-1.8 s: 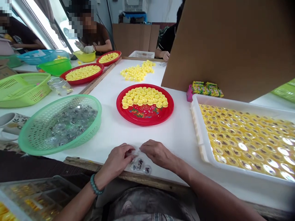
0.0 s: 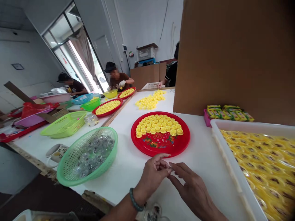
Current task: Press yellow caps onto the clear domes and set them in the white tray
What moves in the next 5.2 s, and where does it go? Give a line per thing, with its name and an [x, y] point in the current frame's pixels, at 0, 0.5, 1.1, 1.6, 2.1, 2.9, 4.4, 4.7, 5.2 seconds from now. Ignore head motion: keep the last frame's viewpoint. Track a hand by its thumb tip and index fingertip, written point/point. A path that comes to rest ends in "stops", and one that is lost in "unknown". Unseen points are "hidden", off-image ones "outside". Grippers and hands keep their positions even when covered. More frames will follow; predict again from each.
clear printed dome: [170, 168] [178, 164] [177, 165] [175, 170] [172, 174] [167, 176] hidden hidden hidden
yellow cap: hidden [141, 131] [143, 135] [159, 169] [162, 179] [167, 178] [183, 168] stops
left hand: [174, 170]/[170, 156] [142, 133]/[139, 130] [145, 137]/[143, 135] [162, 169]/[162, 167] [156, 175]/[157, 170] [164, 175]/[166, 172] [143, 134]/[141, 129] [146, 133]/[143, 128] [149, 134]/[146, 129]
right hand: [171, 173]/[167, 163] [175, 169]/[173, 160] [174, 171]/[172, 161] [175, 175]/[169, 164] [172, 181]/[168, 169] [170, 180]/[165, 176] [180, 169]/[178, 161] [179, 169]/[176, 163] [173, 175]/[170, 170]

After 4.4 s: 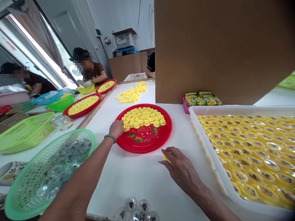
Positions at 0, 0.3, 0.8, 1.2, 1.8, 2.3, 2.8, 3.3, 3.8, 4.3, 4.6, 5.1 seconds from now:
yellow cap: [127, 128] [127, 128] [129, 127] [132, 130] [148, 162] [145, 169] [145, 168] [145, 168] [145, 168] [145, 168] [145, 168] [148, 169]
clear printed dome: hidden hidden hidden hidden [145, 213] [154, 171] [151, 170] [151, 176] [152, 174] [154, 176] [152, 179] [164, 174]
yellow cap: hidden hidden hidden hidden hidden [139, 173] hidden hidden hidden hidden [133, 175] [133, 175]
left hand: [126, 130]/[123, 125] [129, 129]/[126, 124] [132, 129]/[129, 125] [134, 132]/[132, 128] [150, 166]/[149, 158] [147, 172]/[149, 162] [150, 172]/[150, 169] [152, 177]/[151, 176] [152, 177]/[152, 175] [152, 178]/[152, 175] [152, 179]/[151, 176] [151, 171]/[151, 164]
right hand: [164, 160]/[161, 153] [163, 161]/[160, 156] [158, 168]/[154, 164] [152, 185]/[146, 179] [147, 210]/[144, 212] [158, 173]/[153, 170] [158, 175]/[150, 164] [153, 181]/[147, 169] [154, 179]/[153, 172] [156, 180]/[151, 171] [154, 183]/[149, 176] [164, 177]/[160, 168]

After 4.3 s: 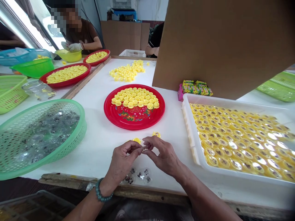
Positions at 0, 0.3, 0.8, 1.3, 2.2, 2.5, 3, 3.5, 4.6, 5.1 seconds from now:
yellow cap: [137, 141] [137, 141] [139, 142] [147, 147] [148, 145] [148, 147] [155, 140] stops
clear printed dome: [144, 147] [142, 150] [153, 146] [158, 145] [149, 144] [148, 146] [156, 140] stops
clear printed dome: hidden hidden hidden hidden hidden hidden hidden [140, 175] [141, 161] [150, 151]
left hand: [142, 149]/[143, 147] [142, 150]/[141, 148] [140, 144]/[142, 139] [148, 151]/[154, 144] [144, 146]/[148, 142] [147, 145]/[148, 137] [143, 142]/[142, 138] [130, 153]/[130, 150] [138, 163]/[141, 161] [145, 155]/[145, 155]
right hand: [145, 150]/[142, 143] [143, 153]/[139, 148] [153, 149]/[150, 142] [159, 149]/[155, 139] [152, 146]/[146, 146] [151, 146]/[149, 149] [154, 145]/[153, 140] [143, 178]/[138, 176] [142, 164]/[141, 159] [152, 152]/[153, 146]

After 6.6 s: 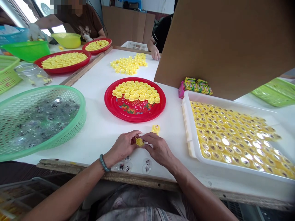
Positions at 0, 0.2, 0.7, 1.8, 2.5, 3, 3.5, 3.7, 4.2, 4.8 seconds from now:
right hand: [144, 145]/[139, 139] [144, 144]/[137, 141] [145, 145]/[138, 138] [146, 146]/[142, 145] [144, 148]/[141, 143] [145, 146]/[144, 138] [145, 146]/[144, 138] [144, 147]/[143, 140] [144, 147]/[140, 144] [144, 147]/[140, 145]

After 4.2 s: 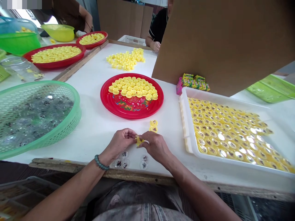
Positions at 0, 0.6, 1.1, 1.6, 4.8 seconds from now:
yellow cap: [139, 141] [141, 142] [141, 142] [140, 140] [157, 142]
clear printed dome: [139, 140] [141, 141] [141, 141] [140, 140] [157, 141]
left hand: [138, 140]/[137, 136] [141, 141]/[137, 137] [142, 139]/[137, 135] [142, 143]/[145, 136] [157, 146]/[156, 134]
right hand: [141, 143]/[138, 140] [141, 143]/[138, 142] [147, 140]/[143, 132] [155, 137]/[151, 131] [288, 129]/[286, 119]

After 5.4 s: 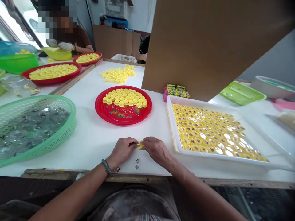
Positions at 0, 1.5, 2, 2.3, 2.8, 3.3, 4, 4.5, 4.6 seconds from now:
yellow cap: [141, 145] hidden [257, 135] hidden hidden hidden hidden hidden hidden
clear printed dome: [141, 144] hidden [258, 134] hidden hidden hidden hidden hidden hidden
clear printed dome: [137, 161] [137, 161] [137, 161] [137, 161] [137, 161] [121, 155] [137, 146] [138, 143] [138, 142]
yellow cap: hidden hidden hidden hidden [109, 102] [109, 102] [115, 105] [117, 109] [121, 116]
right hand: [142, 146]/[141, 146] [256, 135]/[259, 135] [253, 132]/[256, 132] [254, 131]/[253, 131] [154, 150]/[149, 148] [125, 154]/[121, 158] [137, 149]/[137, 148] [138, 145]/[137, 142] [139, 142]/[137, 141]

